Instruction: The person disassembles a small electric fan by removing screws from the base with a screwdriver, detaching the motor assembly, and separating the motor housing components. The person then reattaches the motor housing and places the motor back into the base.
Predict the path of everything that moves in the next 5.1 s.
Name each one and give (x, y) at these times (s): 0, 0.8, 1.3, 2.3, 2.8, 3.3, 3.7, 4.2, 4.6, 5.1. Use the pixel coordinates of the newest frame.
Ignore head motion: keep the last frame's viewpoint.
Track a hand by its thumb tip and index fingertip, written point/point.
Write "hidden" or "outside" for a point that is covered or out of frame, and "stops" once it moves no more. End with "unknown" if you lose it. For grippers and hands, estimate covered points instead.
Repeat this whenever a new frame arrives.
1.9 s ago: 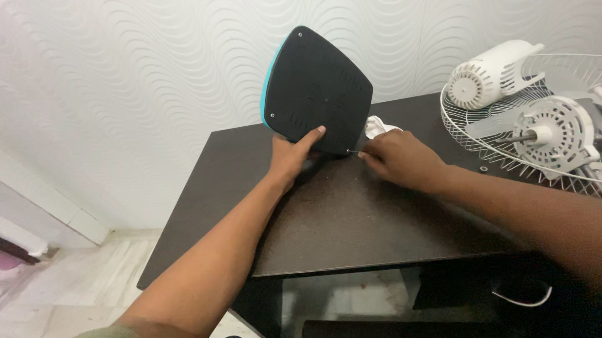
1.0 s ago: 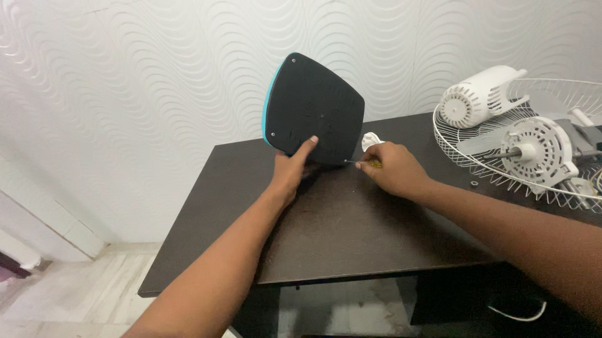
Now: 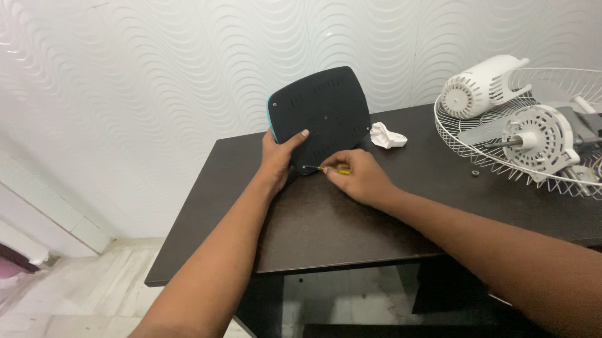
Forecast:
turquoise fan base: (319, 116) (322, 117) (323, 116) (319, 114) (305, 104) (308, 123) (314, 128) (322, 149) (341, 151) (310, 156)
yellow screwdriver: (337, 170) (336, 171) (335, 169) (324, 166) (390, 166) (386, 169) (393, 168) (398, 165) (411, 174) (411, 174)
left hand: (306, 132)/(295, 120) (307, 130)/(297, 123) (311, 132)/(298, 126) (314, 134)/(301, 128) (305, 139)/(295, 114) (290, 151)/(309, 128) (293, 159)/(314, 134) (338, 200)/(316, 152) (361, 159)/(335, 142) (380, 142)/(388, 111)
right hand: (329, 172)/(325, 167) (327, 173)/(323, 168) (326, 173)/(323, 165) (322, 164)/(322, 171) (387, 173)/(388, 165) (384, 173)/(387, 166) (388, 171)/(390, 160) (391, 169)/(395, 157) (409, 158)/(414, 144) (524, 138)/(558, 89)

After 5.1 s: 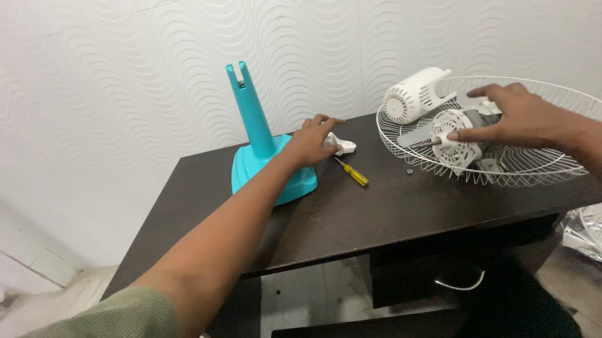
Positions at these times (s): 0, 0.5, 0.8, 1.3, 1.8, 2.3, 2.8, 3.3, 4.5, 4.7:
white plastic neck joint: (340, 146) (335, 147) (325, 145) (323, 147) (323, 149) (313, 144) (304, 130) (339, 140) (327, 152) (325, 154)
fan motor with white mounting plate: (468, 134) (468, 137) (468, 139) (483, 129) (506, 97) (516, 82) (458, 90) (473, 105) (312, 116) (303, 115)
left hand: (337, 151)/(341, 123) (332, 159)/(331, 142) (320, 158)/(320, 140) (318, 161)/(315, 141) (321, 160)/(314, 143) (313, 153)/(321, 139) (300, 126)/(302, 124) (335, 137)/(326, 133) (301, 121)/(309, 112) (284, 116)/(309, 108)
right hand: (452, 139)/(475, 98) (462, 168)/(473, 115) (460, 171)/(474, 117) (469, 153)/(503, 104) (492, 123)/(536, 75) (518, 83)/(537, 67) (457, 89)/(478, 67) (461, 134)/(495, 83) (315, 157)/(302, 93) (314, 136)/(324, 67)

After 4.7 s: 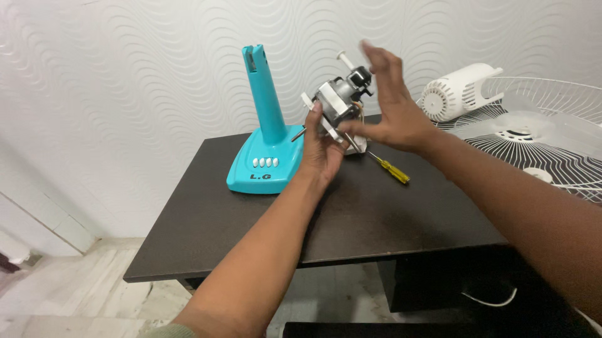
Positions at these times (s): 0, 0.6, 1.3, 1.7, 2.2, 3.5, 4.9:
white plastic neck joint: (357, 145) (354, 144) (493, 124) (474, 122) stops
fan motor with white mounting plate: (337, 100) (317, 103) (333, 112) (334, 117) (337, 120) (351, 112) (351, 125)
white plastic crank disc: (537, 175) (537, 175) (537, 175) (531, 171) (457, 115) (416, 109) (414, 108)
white oscillation pin with black cover: (352, 68) (329, 65) (353, 78) (356, 87) (363, 94) (369, 77) (383, 107)
left hand: (316, 100)/(341, 93) (282, 104)/(325, 92) (300, 110)/(341, 103) (305, 113)/(340, 110) (313, 115)/(339, 112) (311, 108)/(359, 107) (324, 111)/(353, 113)
right hand: (347, 124)/(366, 49) (352, 154)/(351, 137) (488, 138)/(490, 117) (522, 183)/(535, 172) (461, 126)/(462, 123) (422, 108)/(414, 114) (421, 107)/(414, 110)

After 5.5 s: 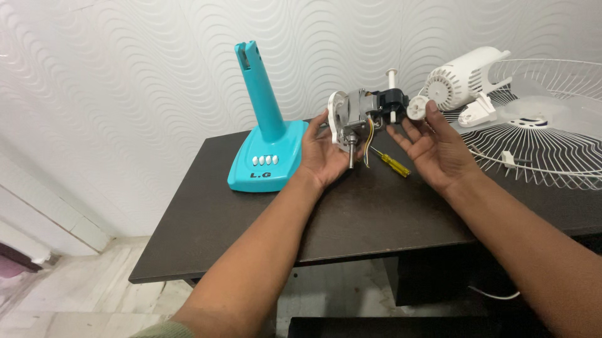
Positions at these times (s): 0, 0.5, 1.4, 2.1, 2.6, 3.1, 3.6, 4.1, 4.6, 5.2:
fan motor with white mounting plate: (357, 110) (350, 117) (354, 116) (339, 110) (328, 108) (337, 110) (342, 114) (344, 115) (340, 118) (327, 162)
white plastic crank disc: (419, 108) (406, 114) (395, 122) (396, 124) (371, 171) (374, 138) (372, 102) (374, 99) (371, 105) (363, 148)
white oscillation pin with black cover: (391, 88) hidden hidden (362, 145) stops
left hand: (324, 110)/(354, 112) (305, 105)/(352, 107) (327, 106)/(353, 119) (310, 111)/(341, 116) (302, 113)/(330, 111) (310, 112)/(340, 115) (315, 109)/(347, 116) (316, 108)/(348, 116) (315, 107)/(348, 116) (285, 141)/(330, 169)
right hand: (425, 104)/(417, 104) (417, 109)/(405, 111) (403, 118)/(395, 122) (397, 125)/(395, 125) (366, 159)/(370, 169) (378, 127)/(376, 136) (369, 115)/(375, 90) (372, 113)/(372, 99) (366, 126)/(362, 96) (359, 174)/(354, 138)

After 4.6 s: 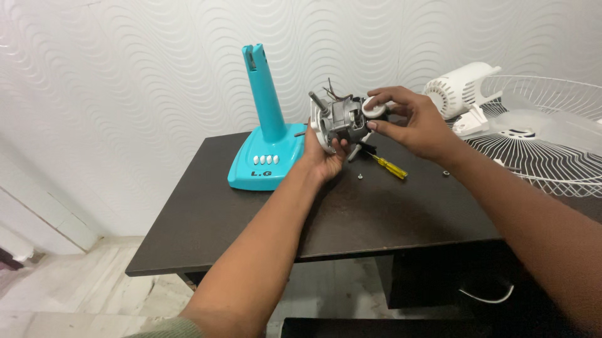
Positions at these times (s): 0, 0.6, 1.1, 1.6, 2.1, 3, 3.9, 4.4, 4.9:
fan motor with white mounting plate: (342, 119) (329, 161) (331, 170) (336, 168) (313, 176) (346, 173) (349, 166) stops
white plastic crank disc: (373, 107) (364, 148) (363, 154) (368, 156) (339, 156) (375, 165) (378, 158) stops
small silver screw: (360, 177) (360, 177) (360, 177) (360, 177) (360, 177) (385, 141) (383, 137) (382, 146) (376, 153)
left hand: (317, 109)/(350, 118) (289, 139)/(332, 168) (299, 154)/(327, 187) (349, 193)/(326, 119) (318, 196)/(295, 158) (344, 191)/(328, 146) (348, 185)/(333, 136) stops
right hand: (368, 127)/(365, 98) (360, 172)/(355, 138) (362, 176)/(356, 150) (364, 178)/(359, 147) (372, 179)/(366, 134) (389, 144)/(392, 140) (387, 140)/(384, 136) (391, 149)/(385, 143) (382, 157)/(380, 151)

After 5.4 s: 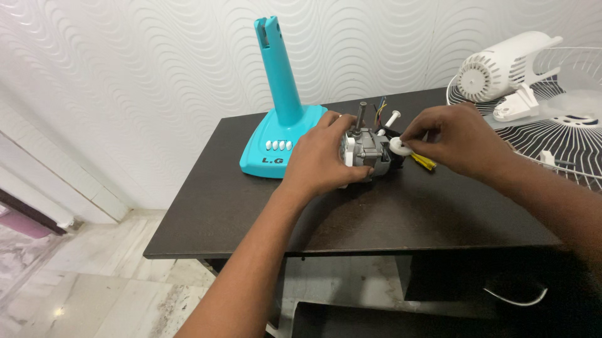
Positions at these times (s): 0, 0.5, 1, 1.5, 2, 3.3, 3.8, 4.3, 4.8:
fan motor with white mounting plate: (369, 152) (368, 152) (368, 153) (369, 153) (370, 154) (368, 150) (369, 146) (372, 140) (373, 141)
left hand: (367, 173)/(353, 120) (366, 173)/(353, 122) (367, 174)/(354, 121) (366, 174)/(353, 122) (368, 176)/(361, 132) (390, 160)/(359, 124) (384, 149)/(363, 99) (411, 160)/(386, 136) (412, 160)/(383, 136)
right hand: (407, 146)/(406, 141) (407, 148)/(404, 143) (402, 149)/(408, 141) (428, 143)/(422, 131) (416, 151)/(415, 147) (412, 150)/(410, 146) (404, 146)/(400, 146) (403, 146)/(403, 143) (406, 152)/(410, 145)

